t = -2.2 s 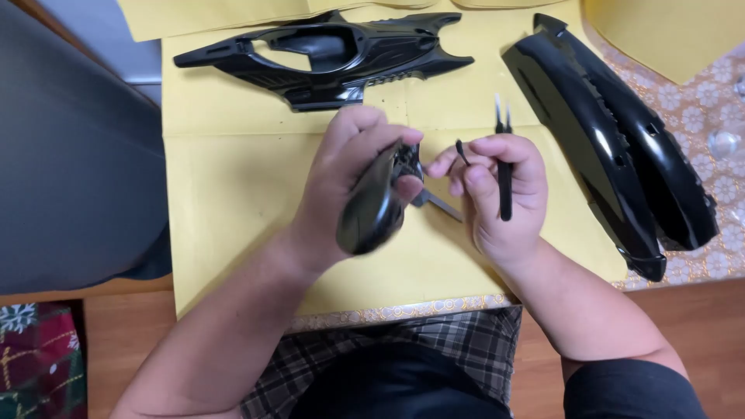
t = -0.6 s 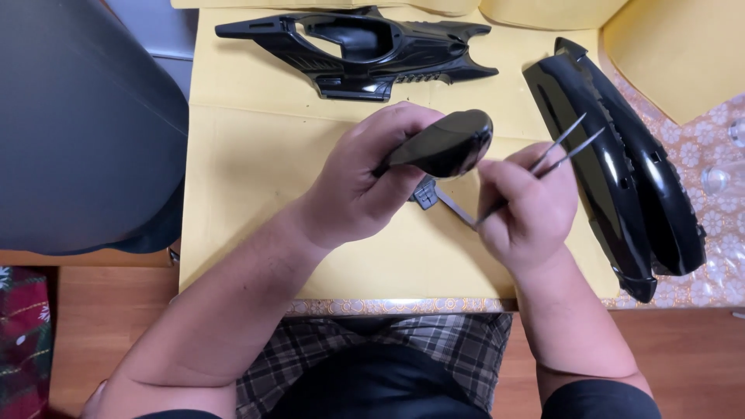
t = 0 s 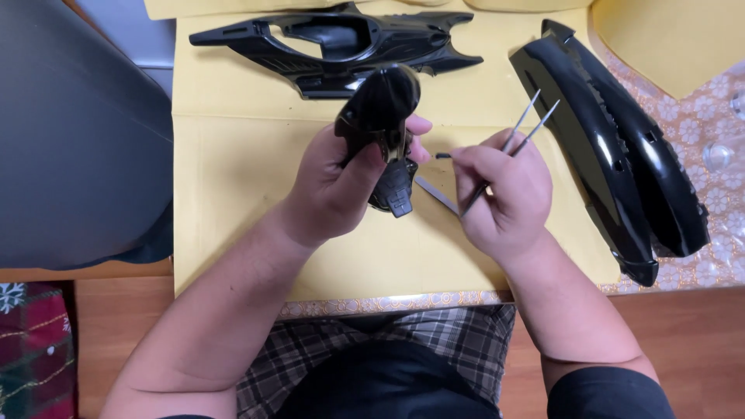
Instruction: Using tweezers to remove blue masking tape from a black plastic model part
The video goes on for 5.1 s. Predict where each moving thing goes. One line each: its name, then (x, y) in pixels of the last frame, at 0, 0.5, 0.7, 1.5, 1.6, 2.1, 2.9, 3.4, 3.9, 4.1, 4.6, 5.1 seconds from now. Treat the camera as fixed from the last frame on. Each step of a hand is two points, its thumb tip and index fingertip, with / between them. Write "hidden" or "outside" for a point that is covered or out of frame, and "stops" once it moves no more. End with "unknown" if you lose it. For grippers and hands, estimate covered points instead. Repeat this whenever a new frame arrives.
glossy black model part with grey and blue details: (384, 130) (388, 139) (396, 147) (347, 123) (343, 117) (362, 115) (373, 117) (341, 115) (375, 107) (402, 110) (406, 123) (404, 130)
black tweezers with straight silver tips: (506, 156) (470, 181) (459, 181) (442, 164) (435, 161) (435, 162) (446, 164) (492, 138) (490, 152) (474, 180) (456, 182) (454, 183)
black cotton swab: (449, 156) (420, 194) (420, 181) hidden hidden hidden hidden (465, 154) (436, 170) (419, 193) (400, 193) (406, 195)
left hand: (380, 151)/(420, 128) (379, 157)/(424, 136) (383, 164)/(428, 146) (339, 122)/(369, 149) (334, 112)/(365, 139) (353, 99)/(381, 132) (363, 104)/(385, 134) (322, 97)/(380, 133) (363, 109)/(394, 127) (382, 123)/(400, 135) (381, 133)/(391, 163) (380, 139)/(390, 172)
right hand: (470, 156)/(458, 156) (436, 190)/(430, 195) (425, 188)/(422, 194) (404, 174)/(404, 170) (400, 171)/(397, 167) (402, 172)/(398, 172) (409, 177)/(403, 173) (494, 151)/(470, 150) (437, 174)/(441, 161) (420, 198)/(423, 187) (414, 195)/(407, 188) (415, 200)/(410, 193)

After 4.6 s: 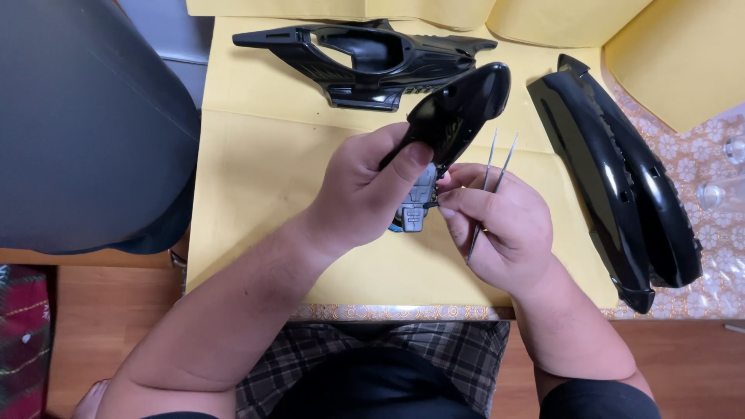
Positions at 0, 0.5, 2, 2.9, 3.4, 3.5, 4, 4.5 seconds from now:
glossy black model part with grey and blue details: (445, 137) (445, 144) (417, 130) (418, 131) (397, 127) stops
black tweezers with straight silver tips: (487, 198) (482, 198) (484, 213) (483, 215) (460, 232) (458, 234) (452, 242) (454, 241)
black cotton swab: (434, 204) (438, 205) (510, 147) stops
left hand: (421, 145)/(425, 174) (421, 150)/(425, 183) (400, 128)/(435, 143) (401, 130)/(436, 141) (377, 117)/(431, 142) stops
right hand: (444, 207)/(438, 199) (443, 211)/(438, 204) (479, 223)/(478, 207) (476, 226)/(474, 212) (479, 254)/(473, 237) (463, 248)/(456, 248) (453, 251)/(448, 255) (456, 250)/(450, 252)

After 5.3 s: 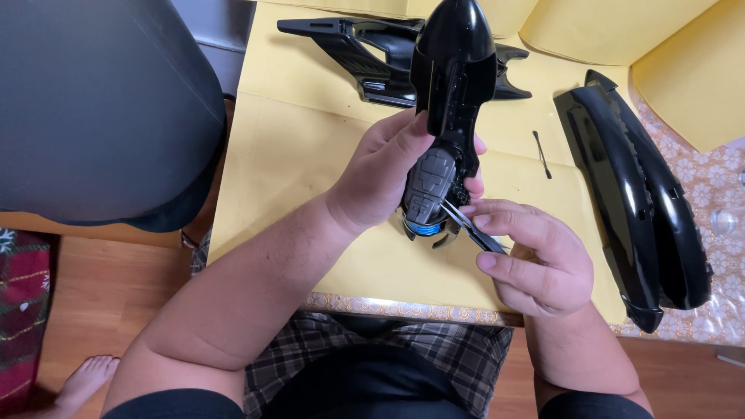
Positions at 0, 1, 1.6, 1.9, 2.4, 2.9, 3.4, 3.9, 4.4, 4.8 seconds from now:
glossy black model part with grey and blue details: (448, 123) (452, 135) (427, 159) (422, 167) (422, 172) stops
black tweezers with straight silver tips: (487, 241) (537, 238) (520, 244) stops
left hand: (435, 117)/(472, 142) (435, 147)/(478, 144) (414, 169)/(484, 145) (409, 183)/(480, 147) (414, 187)/(479, 152) (407, 188)/(481, 152) (413, 181)/(483, 151) (415, 180)/(482, 151) (404, 186)/(483, 153) (401, 188)/(483, 153)
right hand: (492, 250)/(481, 253) (533, 259)/(531, 243) (516, 258)/(514, 249) (511, 256)/(504, 253) (509, 258)/(502, 255) (512, 260)/(504, 255) (509, 253)/(501, 252) (512, 256)/(504, 254) stops

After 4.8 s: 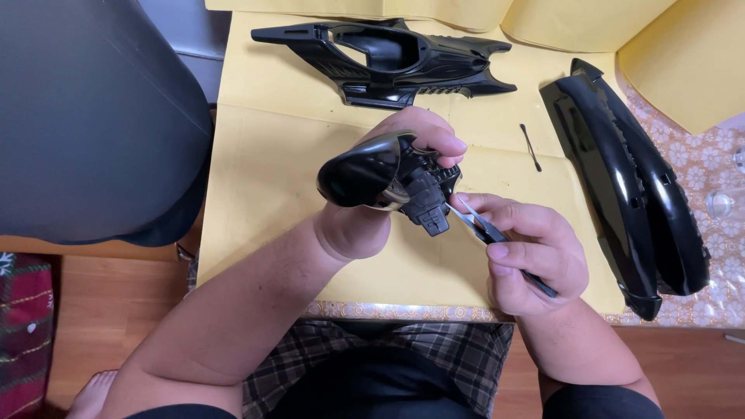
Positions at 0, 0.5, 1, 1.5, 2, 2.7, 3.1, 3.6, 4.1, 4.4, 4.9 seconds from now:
glossy black model part with grey and blue details: (393, 180) (395, 181) (398, 182) (393, 178) (393, 177) (408, 152) (419, 154) (418, 168) (428, 146) (439, 143) (464, 172)
black tweezers with straight silver tips: (501, 244) (501, 244) (502, 240) (501, 243) (499, 242) (491, 252) (486, 258) (503, 236) (545, 239) (537, 198) (517, 209)
left hand: (372, 198)/(458, 156) (378, 196)/(459, 157) (379, 201)/(459, 158) (374, 195)/(460, 156) (378, 197)/(460, 158) (386, 147)/(464, 165) (406, 139)/(459, 176) (408, 129)/(460, 180) (419, 126)/(471, 159) (436, 155)/(477, 154) (446, 179)/(469, 187)
right hand: (501, 254)/(494, 252) (503, 257)/(494, 253) (501, 250)/(494, 248) (503, 257)/(494, 253) (501, 257)/(492, 253) (468, 271)/(458, 271) (458, 293)/(441, 269) (534, 322)/(488, 259) (517, 242)/(526, 221) (530, 205)/(518, 191) (505, 212)/(497, 204)

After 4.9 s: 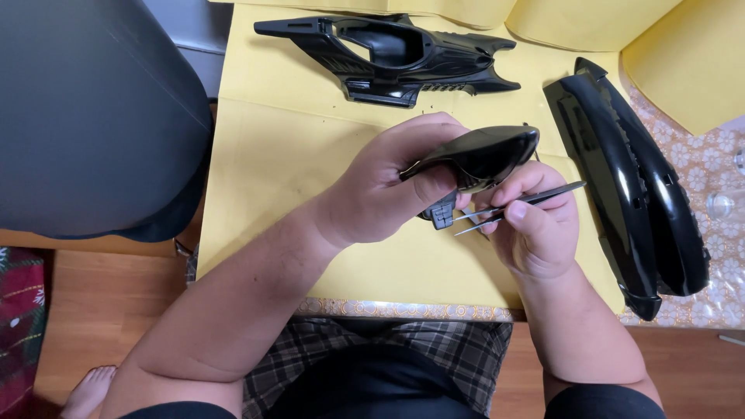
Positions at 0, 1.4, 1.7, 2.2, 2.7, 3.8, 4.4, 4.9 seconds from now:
glossy black model part with grey and blue details: (471, 165) (481, 167) (481, 167) (482, 167) (487, 161) (491, 155) stops
left hand: (454, 172)/(476, 182) (463, 177)/(485, 170) (463, 176)/(483, 169) (465, 178)/(484, 172) (467, 171)/(479, 173) (464, 172)/(480, 158) stops
right hand: (509, 208)/(500, 200) (507, 204)/(497, 200) (508, 204)/(499, 199) (507, 203)/(497, 199) (513, 198)/(503, 195) (514, 196)/(503, 204) (516, 194)/(503, 198) (515, 193)/(507, 184)

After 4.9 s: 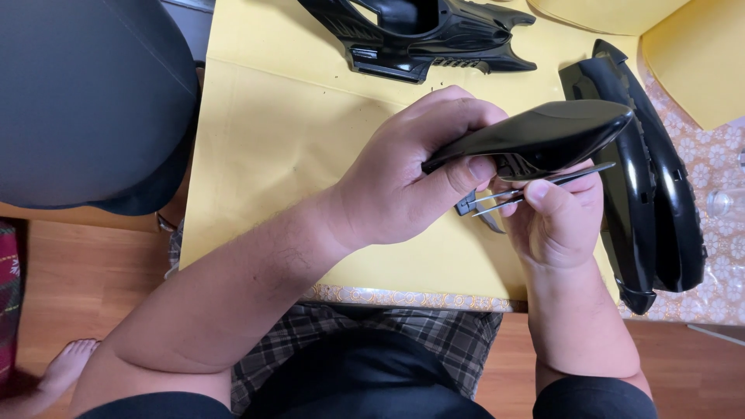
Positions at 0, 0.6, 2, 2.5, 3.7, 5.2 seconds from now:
black tweezers with straight silver tips: (542, 185) (536, 185) (516, 196) (516, 195) (518, 195) (540, 185)
right hand: (532, 184)/(522, 173) (529, 184)/(514, 194) (527, 183)/(510, 174) (526, 184)/(513, 180) (530, 184)/(514, 184) (536, 184)/(520, 177)

